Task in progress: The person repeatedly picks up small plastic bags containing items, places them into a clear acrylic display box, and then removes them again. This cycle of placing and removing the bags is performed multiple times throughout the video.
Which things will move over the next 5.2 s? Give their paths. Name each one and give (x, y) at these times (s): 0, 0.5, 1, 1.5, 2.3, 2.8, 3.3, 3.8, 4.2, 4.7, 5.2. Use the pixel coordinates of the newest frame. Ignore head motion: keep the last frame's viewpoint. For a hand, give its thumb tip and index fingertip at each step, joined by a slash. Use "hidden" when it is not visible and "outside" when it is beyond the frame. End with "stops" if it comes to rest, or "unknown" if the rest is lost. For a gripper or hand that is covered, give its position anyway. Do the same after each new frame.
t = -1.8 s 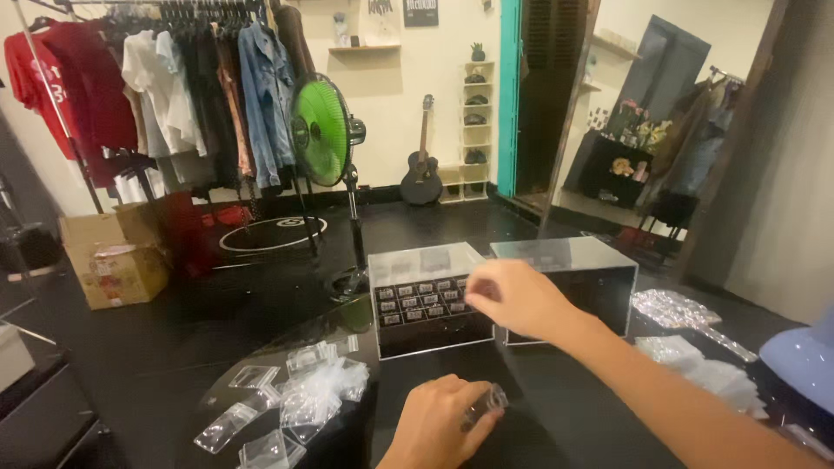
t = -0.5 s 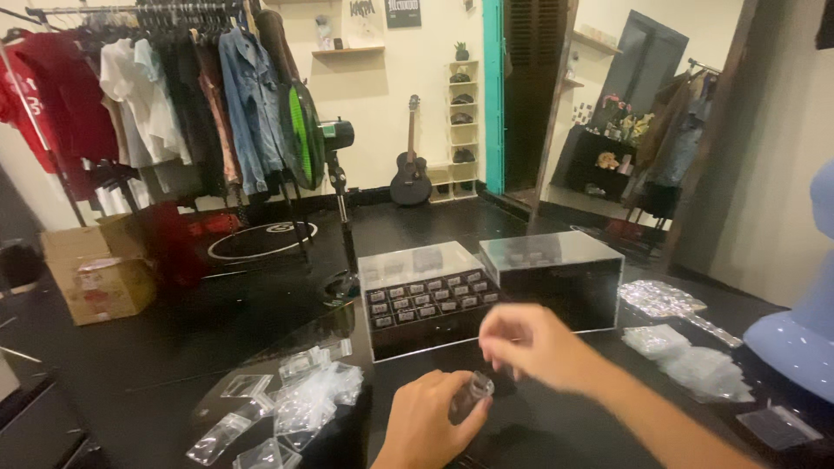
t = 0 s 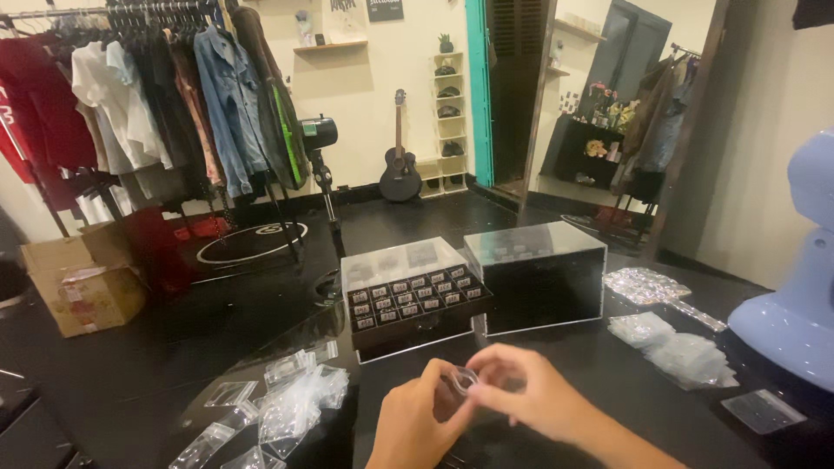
small clear zip bag: (459, 388) (478, 412) (481, 404) (472, 399) (473, 395) (473, 398) (475, 409) (478, 411) (638, 316) hidden hidden
left hand: (478, 399)/(458, 389) (466, 391)/(462, 408) (466, 388)/(464, 405) (464, 385)/(462, 384) (462, 378)/(462, 384) (461, 380)/(463, 387) (466, 389)/(467, 398) (463, 390)/(467, 392) (459, 395)/(467, 383) (378, 392)/(358, 415) (279, 411)/(268, 416)
right hand: (470, 392)/(466, 377) (474, 390)/(479, 396) (474, 383)/(479, 391) (474, 385)/(480, 390) (478, 374)/(484, 383) (483, 374)/(486, 385) (476, 386)/(479, 391) (477, 388)/(479, 393) (640, 294)/(645, 295) (546, 341)/(549, 348) (496, 410)/(494, 415)

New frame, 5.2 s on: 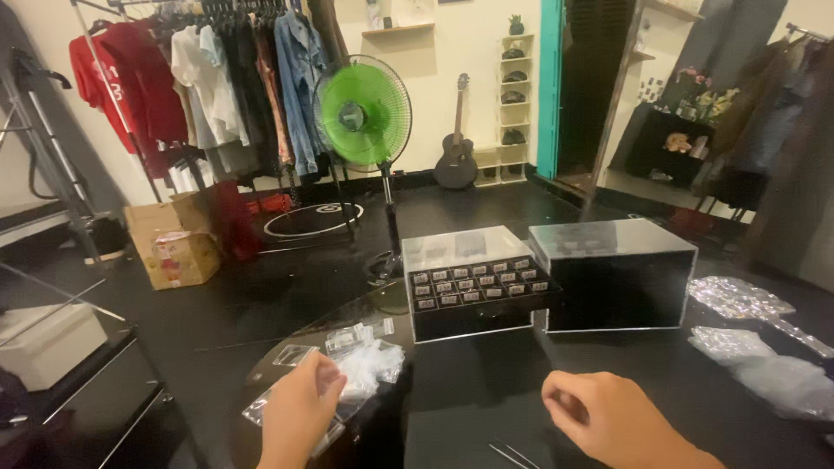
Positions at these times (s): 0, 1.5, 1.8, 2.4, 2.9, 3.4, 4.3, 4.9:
small clear zip bag: hidden (533, 407) (523, 399) (525, 398) (516, 397) (510, 393) (511, 394) (529, 394)
left hand: (342, 380)/(332, 383) (547, 417)/(537, 403) (532, 428)/(538, 370) (542, 416)/(533, 380) (527, 407)/(520, 379) (521, 402)/(514, 378) (528, 404)/(515, 385) (537, 402)/(526, 386)
right hand: (558, 411)/(556, 415) (543, 396)/(539, 403) (532, 405)/(541, 400) (539, 396)/(549, 399) (522, 284)/(521, 286) (494, 288)/(486, 287) (528, 382)/(530, 386) (531, 377)/(530, 382)

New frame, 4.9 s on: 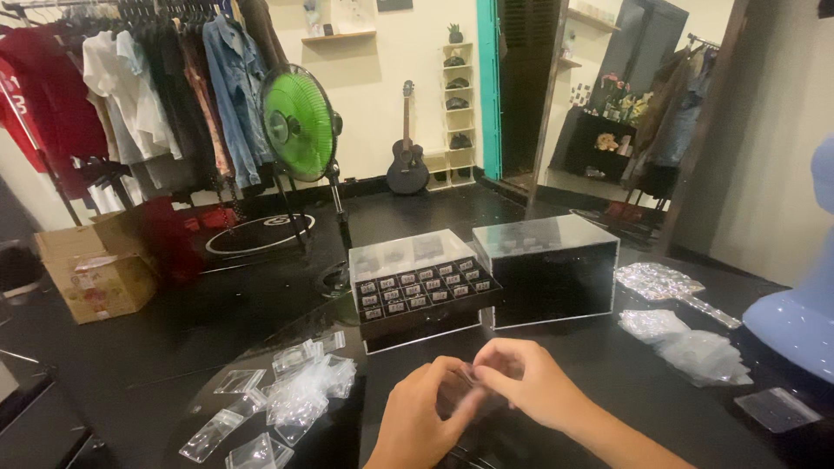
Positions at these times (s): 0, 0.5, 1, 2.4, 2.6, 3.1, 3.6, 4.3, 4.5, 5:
small clear zip bag: (474, 390) (476, 399) (479, 409) (462, 398) (462, 402) (464, 393) (465, 400) (510, 390) (616, 325) hidden
left hand: (482, 397)/(471, 383) (464, 383)/(458, 396) (464, 396)/(455, 413) (463, 391)/(459, 392) (465, 389)/(462, 393) (458, 377)/(454, 392) (459, 377)/(462, 389) (466, 394)/(469, 364) (463, 399)/(472, 378) (465, 412)/(466, 410)
right hand: (476, 373)/(475, 378) (473, 377)/(471, 383) (471, 394)/(476, 398) (474, 383)/(474, 390) (470, 387)/(474, 396) (474, 377)/(480, 386) (479, 380)/(483, 388) (508, 359)/(498, 366) (611, 297)/(611, 299) (687, 319)/(687, 316)

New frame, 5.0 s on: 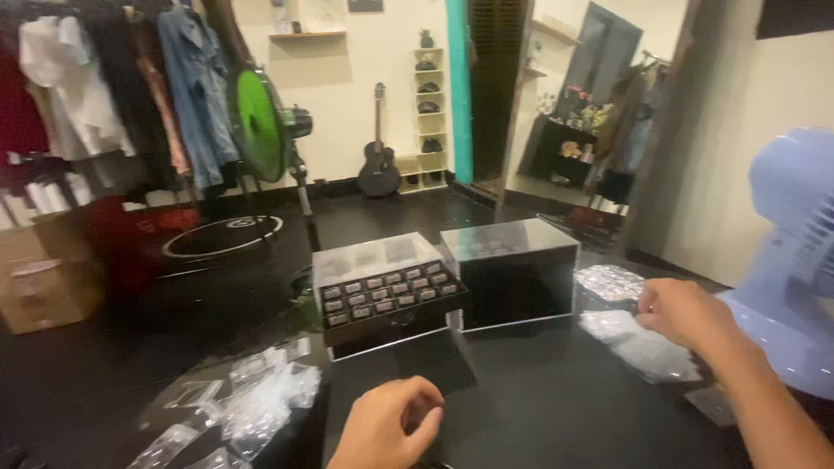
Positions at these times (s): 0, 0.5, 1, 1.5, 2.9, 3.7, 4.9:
small clear zip bag: hidden hidden hidden (229, 418) (448, 413) (442, 409) (425, 403)
left hand: (436, 415)/(437, 413) (252, 410)/(235, 384) (264, 410)/(244, 389) (246, 396)/(249, 399) (450, 404)/(443, 401) (454, 419)/(452, 388) (438, 409)/(429, 397)
right hand: (645, 319)/(645, 315) (504, 398)/(522, 401) (489, 406)/(503, 413) (489, 405)/(504, 412) (452, 404)/(455, 404) (456, 401)/(464, 403) (408, 278)/(400, 278)

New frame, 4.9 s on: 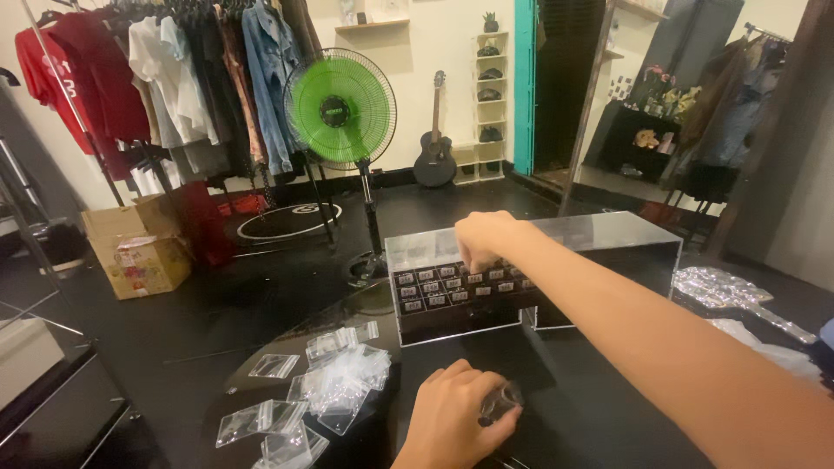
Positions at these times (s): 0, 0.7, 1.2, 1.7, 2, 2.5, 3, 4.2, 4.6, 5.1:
small clear zip bag: (499, 403) (498, 402) (495, 401) (498, 390) (501, 396) (516, 405) (523, 419) (516, 406) (516, 413) (524, 410)
left hand: (514, 410)/(503, 396) (511, 411)/(502, 399) (509, 409)/(500, 397) (519, 400)/(502, 387) (521, 405)/(508, 388) (506, 379)/(510, 387) (515, 392)/(503, 406) (509, 393)/(509, 394) stops
right hand: (479, 271)/(470, 270) (466, 270)/(467, 270) (462, 263)/(470, 268) (509, 341)/(513, 349) (516, 378)/(504, 394) (531, 383)/(514, 371) (522, 394)/(526, 397) (526, 389)/(530, 395) (523, 389)/(526, 396) (530, 379)/(532, 393)

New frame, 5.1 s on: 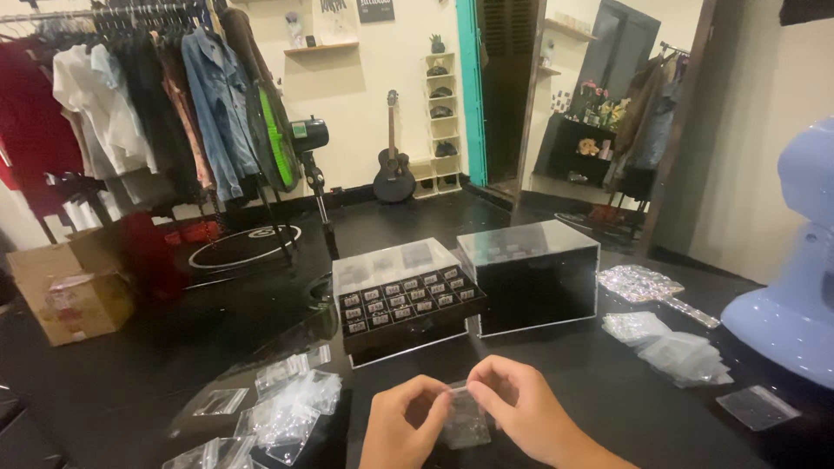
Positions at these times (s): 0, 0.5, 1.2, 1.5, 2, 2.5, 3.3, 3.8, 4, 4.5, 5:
small clear zip bag: (465, 416) (463, 413) (462, 415) (460, 417) (461, 428) (630, 315) hidden hidden hidden hidden hidden
left hand: (448, 395)/(453, 404) (451, 393)/(458, 390) (449, 400)/(454, 402) (448, 394)/(452, 403) (453, 404)/(460, 407) (449, 415)/(457, 401) (443, 425)/(453, 416) (446, 427)/(455, 421) (456, 419)/(453, 419) (311, 439)/(290, 412) (445, 429)/(436, 408)
right hand: (470, 385)/(473, 399) (470, 387)/(468, 397) (468, 397)/(467, 403) (469, 395)/(454, 394) (466, 405)/(466, 410) (645, 288)/(638, 291) (756, 399)/(782, 395) (751, 407)/(767, 396) (753, 381)/(777, 388) (550, 447)/(557, 455) (448, 433)/(445, 441)

